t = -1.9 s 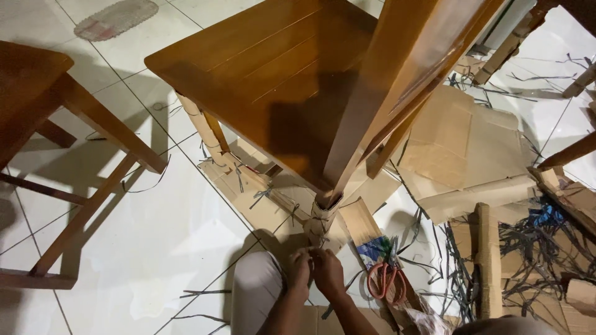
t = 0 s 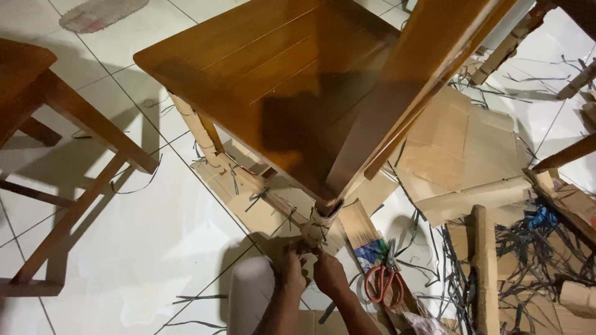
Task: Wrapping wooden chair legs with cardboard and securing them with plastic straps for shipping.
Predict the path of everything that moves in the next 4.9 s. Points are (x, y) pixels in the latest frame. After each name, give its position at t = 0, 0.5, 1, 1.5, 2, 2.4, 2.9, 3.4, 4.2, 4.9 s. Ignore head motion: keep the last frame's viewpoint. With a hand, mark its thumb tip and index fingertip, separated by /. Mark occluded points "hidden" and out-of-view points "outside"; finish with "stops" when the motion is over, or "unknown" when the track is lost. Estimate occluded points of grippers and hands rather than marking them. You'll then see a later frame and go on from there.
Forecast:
left hand: (296, 253)/(298, 247) (303, 252)/(296, 255) (297, 251)/(292, 254) (297, 254)/(301, 251) (304, 251)/(306, 257) (302, 250)/(309, 251) (308, 248)/(309, 252) (308, 246)/(308, 256) (307, 247)/(308, 258) (305, 251)/(309, 250)
right hand: (322, 265)/(311, 250) (325, 266)/(321, 267) (327, 261)/(317, 256) (321, 264)/(316, 258) (317, 261)/(312, 252) (313, 257)/(311, 254) (314, 261)/(310, 247) (314, 252)/(317, 253) (313, 260)/(310, 252) (312, 262)/(310, 252)

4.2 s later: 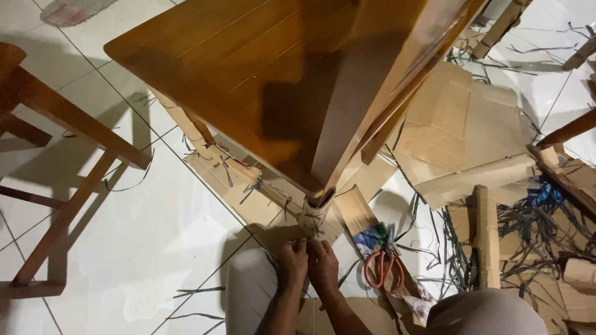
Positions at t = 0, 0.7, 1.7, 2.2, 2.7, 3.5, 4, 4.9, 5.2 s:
wooden chair with slatted seat: (296, 98) (296, 98) (296, 98) (296, 98) (296, 98) (296, 98) (296, 98) (296, 98) (295, 82)
black plastic strap: (307, 240) (309, 240) (313, 244) (313, 242) (314, 251) (315, 239) (315, 227) stops
left hand: (304, 238)/(306, 248) (303, 242)/(307, 241) (302, 241)/(299, 240) (307, 240)/(300, 242) (314, 238)/(311, 247) (311, 236)/(312, 241) (355, 266)/(355, 270) (317, 253)/(310, 234) (319, 242)/(297, 217)
right hand: (311, 251)/(308, 243) (310, 252)/(307, 243) (324, 253)/(321, 256) (324, 260)/(322, 266) (317, 265)/(316, 267) (322, 299)/(331, 286) (332, 290)/(330, 288) (343, 236)/(350, 225) (324, 215)/(322, 197)

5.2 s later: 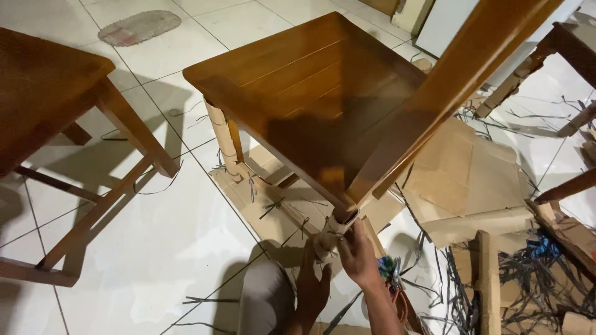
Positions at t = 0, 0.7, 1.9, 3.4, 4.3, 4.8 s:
wooden chair with slatted seat: (340, 121) (320, 105) (322, 106) (323, 98) (300, 91) (339, 119)
cardboard strip with blue print: (381, 263) (381, 263) (381, 263) (381, 263) (381, 263) (390, 276)
left hand: (329, 266)/(311, 239) (309, 233)/(295, 216) (331, 257)/(332, 259) (305, 191)/(275, 182) (246, 154)/(238, 143) (296, 249)/(291, 243)
right hand: (338, 238)/(338, 222) (304, 224)/(316, 207) (359, 236)/(328, 235) (390, 145)/(398, 142) (359, 202)/(363, 191) (329, 295)/(333, 281)

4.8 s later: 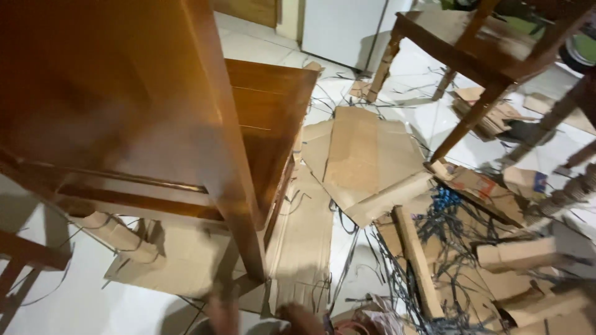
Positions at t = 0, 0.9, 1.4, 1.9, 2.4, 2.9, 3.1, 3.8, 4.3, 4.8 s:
cardboard strip with blue print: (324, 279) (346, 301) (475, 310) (430, 316) (389, 312) (379, 292) (386, 294) (314, 307) (309, 292) (352, 273)
left hand: (231, 292)/(225, 287) (308, 306)/(295, 286) (367, 324)/(362, 313) (363, 326)/(365, 315) (346, 297)/(344, 295) (331, 288)/(332, 291) (345, 299)/(343, 297) (320, 310)/(309, 289) (309, 303)/(304, 289) (326, 299)/(325, 293)
right hand: (278, 325)/(279, 307) (355, 294)/(353, 291) (525, 322)/(510, 330) (499, 334)/outside (403, 327)/(404, 321) outside outside (363, 319)/(355, 306) (343, 299)/(328, 294) (382, 292)/(379, 282)

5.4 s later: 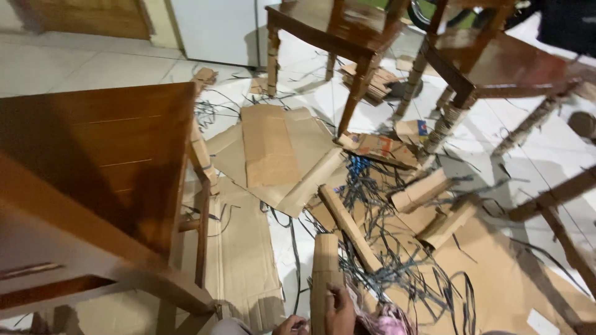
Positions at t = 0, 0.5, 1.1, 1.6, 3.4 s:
cardboard strip with blue print: (325, 279) (331, 286) (331, 278) (337, 251) (337, 251)
left hand: (307, 323)/(307, 322) (319, 328)/(316, 324) (337, 314)/(342, 315) (366, 266)/(364, 265) (362, 243)/(367, 242)
right hand: (330, 293)/(329, 286) (350, 304)/(345, 301) (390, 265)/(387, 265) (416, 216)/(415, 220) (410, 180)/(410, 167)

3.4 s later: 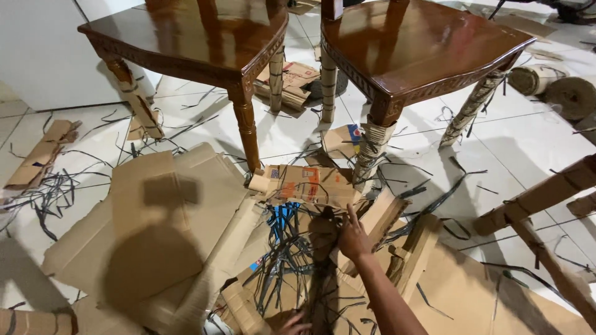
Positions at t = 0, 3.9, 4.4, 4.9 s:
cardboard piece with red print: (307, 185) hidden outside outside

